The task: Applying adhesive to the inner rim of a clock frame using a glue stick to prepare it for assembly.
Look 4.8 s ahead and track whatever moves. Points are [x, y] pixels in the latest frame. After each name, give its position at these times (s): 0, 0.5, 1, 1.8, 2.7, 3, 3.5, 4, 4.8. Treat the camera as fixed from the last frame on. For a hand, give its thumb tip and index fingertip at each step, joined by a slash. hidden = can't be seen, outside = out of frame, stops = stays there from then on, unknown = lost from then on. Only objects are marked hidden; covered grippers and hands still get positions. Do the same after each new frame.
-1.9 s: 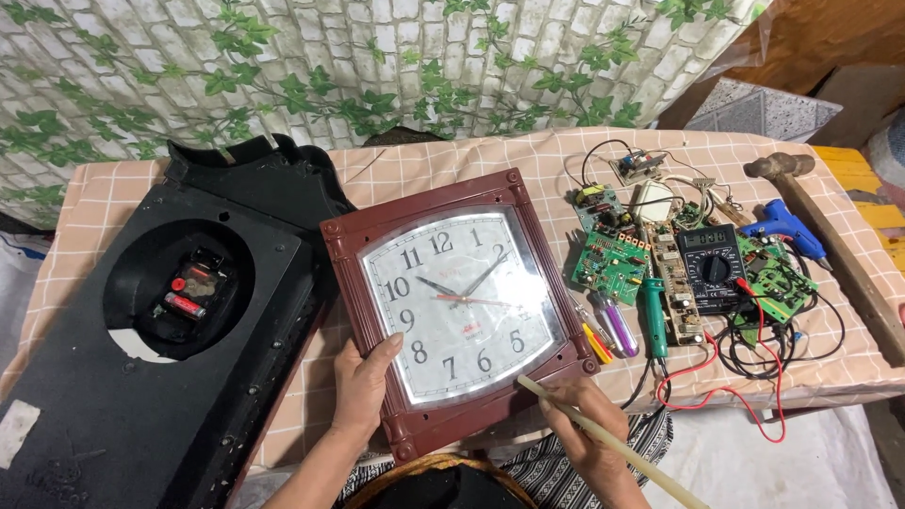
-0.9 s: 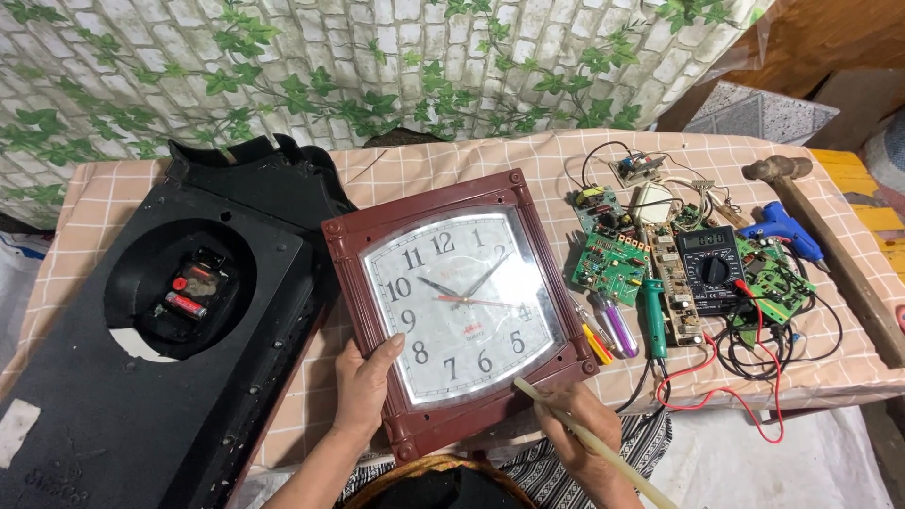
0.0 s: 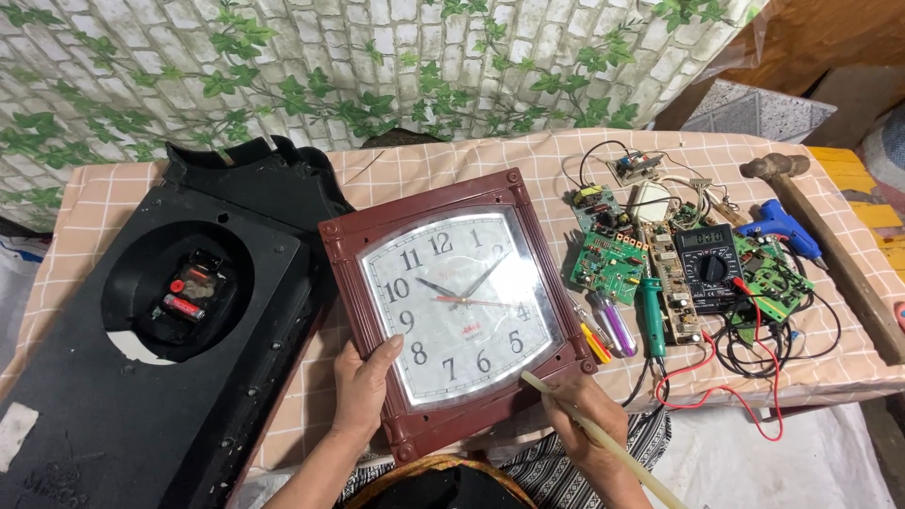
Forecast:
long translucent glue stick: [611, 445] [601, 452] [604, 448] [623, 437] [763, 402] [768, 402] [766, 396] [774, 415] [601, 443]
right hand: [543, 398]/[549, 400] [535, 406]/[540, 412] [538, 404]/[543, 410] [556, 388]/[561, 389] [697, 329]/[704, 331] [696, 329]/[702, 331] [696, 327]/[700, 331] [695, 334]/[705, 335] [542, 402]/[546, 398]

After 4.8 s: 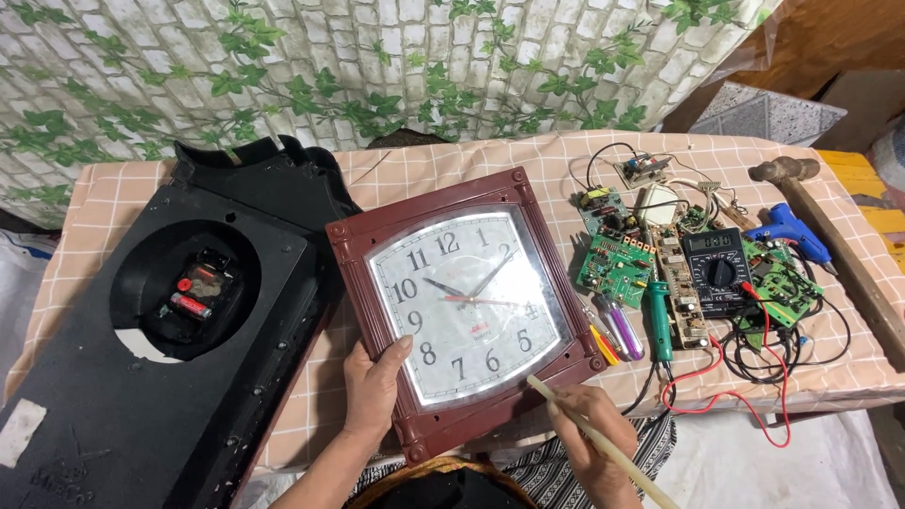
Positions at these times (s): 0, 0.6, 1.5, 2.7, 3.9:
long translucent glue stick: [611, 450] [606, 450] [584, 462] [573, 464] [610, 453]
right hand: [551, 406]/[555, 403] [544, 405]/[552, 398] [528, 416]/[532, 420] [512, 425]/[514, 427] [543, 408]/[547, 406]

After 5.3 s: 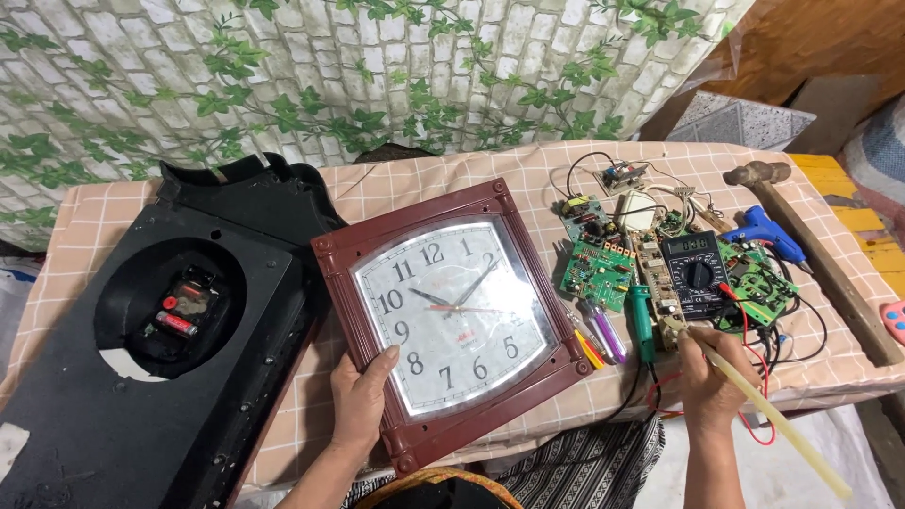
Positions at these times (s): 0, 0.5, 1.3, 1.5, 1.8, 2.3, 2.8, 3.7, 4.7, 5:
long translucent glue stick: [771, 414] [758, 398] [569, 453] [567, 457] [567, 458] [564, 461] [550, 463] [534, 465] [519, 469] [517, 469]
right hand: [688, 333]/[694, 335] [688, 331]/[691, 334] [501, 423]/[505, 427] [498, 423]/[503, 431] [496, 423]/[499, 425] [492, 425]/[495, 429] [476, 428]/[482, 434] [453, 434]/[460, 438] [432, 440]/[437, 439] [433, 440]/[442, 443]

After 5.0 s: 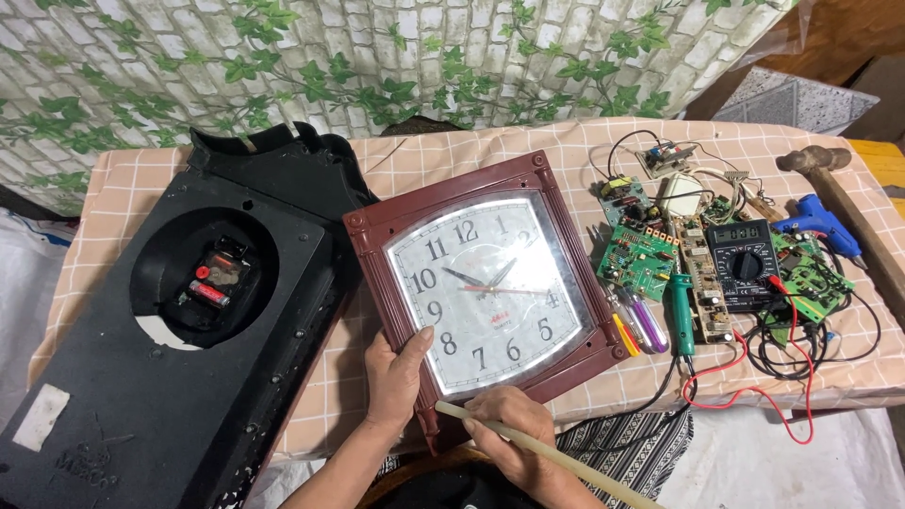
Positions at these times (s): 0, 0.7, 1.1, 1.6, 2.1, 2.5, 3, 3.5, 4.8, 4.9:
long translucent glue stick: [553, 455] [576, 452] [575, 453] [599, 450] [697, 426] [830, 419] [826, 409] [784, 401] [620, 449] [618, 448]
right hand: [466, 421]/[475, 425] [479, 417]/[486, 421] [477, 415]/[482, 421] [502, 409]/[510, 413] [608, 365]/[611, 363] [734, 332]/[740, 338] [730, 329]/[738, 334] [714, 343]/[722, 344] [519, 408]/[523, 412] [517, 409]/[519, 411]

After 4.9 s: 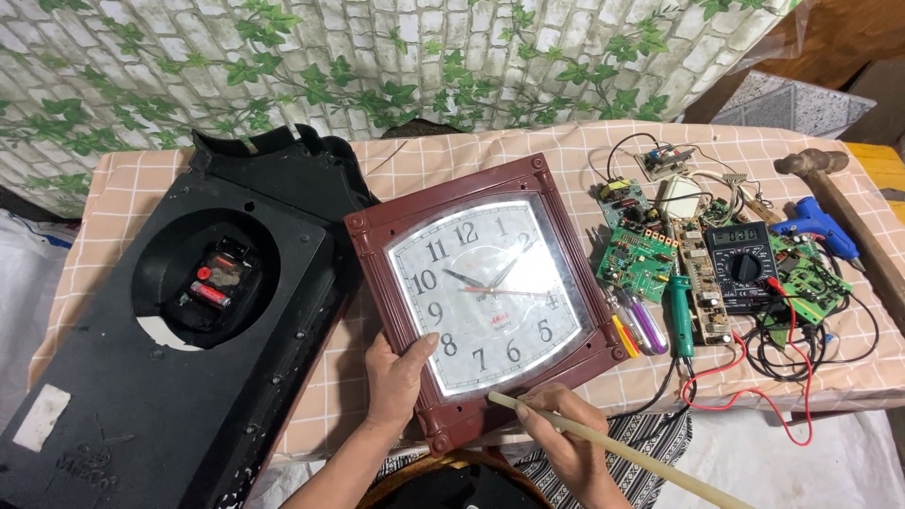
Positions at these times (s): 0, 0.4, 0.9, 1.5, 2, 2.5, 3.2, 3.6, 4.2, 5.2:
long translucent glue stick: [618, 448] [612, 450] [593, 448] [574, 448] [572, 445] [573, 445] [574, 444] [574, 445] [578, 441] [608, 436]
right hand: [517, 410]/[519, 412] [508, 411]/[514, 416] [482, 415]/[491, 421] [467, 417]/[474, 421] [467, 418]/[474, 422] [468, 417]/[475, 423] [469, 415]/[475, 423] [469, 415]/[475, 423] [474, 415]/[478, 421] [498, 408]/[509, 419]

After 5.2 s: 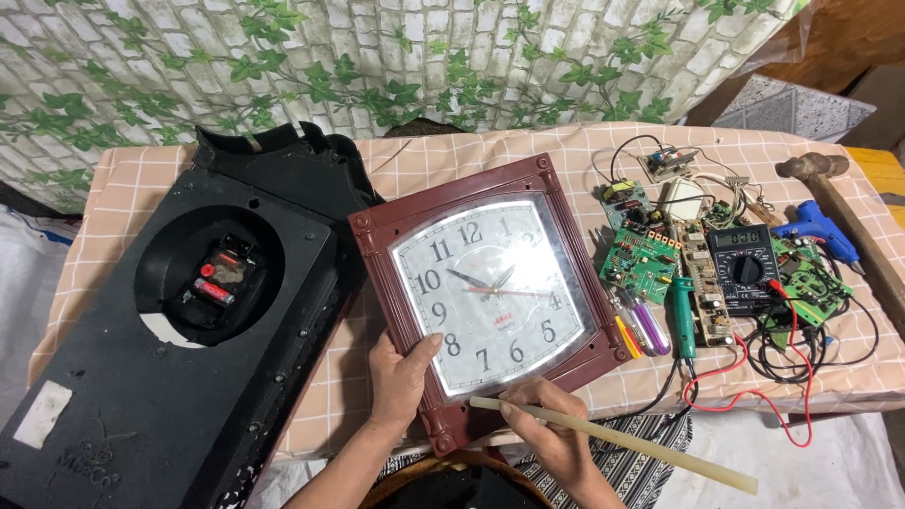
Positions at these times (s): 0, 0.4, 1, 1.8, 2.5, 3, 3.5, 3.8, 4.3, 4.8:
long translucent glue stick: [611, 436] [620, 435] [759, 424] [808, 404] [796, 374] [593, 271] [502, 255] [496, 257] [492, 262] [500, 263]
right hand: [501, 407]/[512, 418] [508, 404]/[516, 412] [655, 358]/[665, 354] [735, 327]/[740, 329] [745, 320]/[747, 320] [480, 234]/[482, 228] [406, 237]/[409, 233] [401, 237]/[404, 237] [393, 243]/[396, 243] [409, 237]/[410, 236]

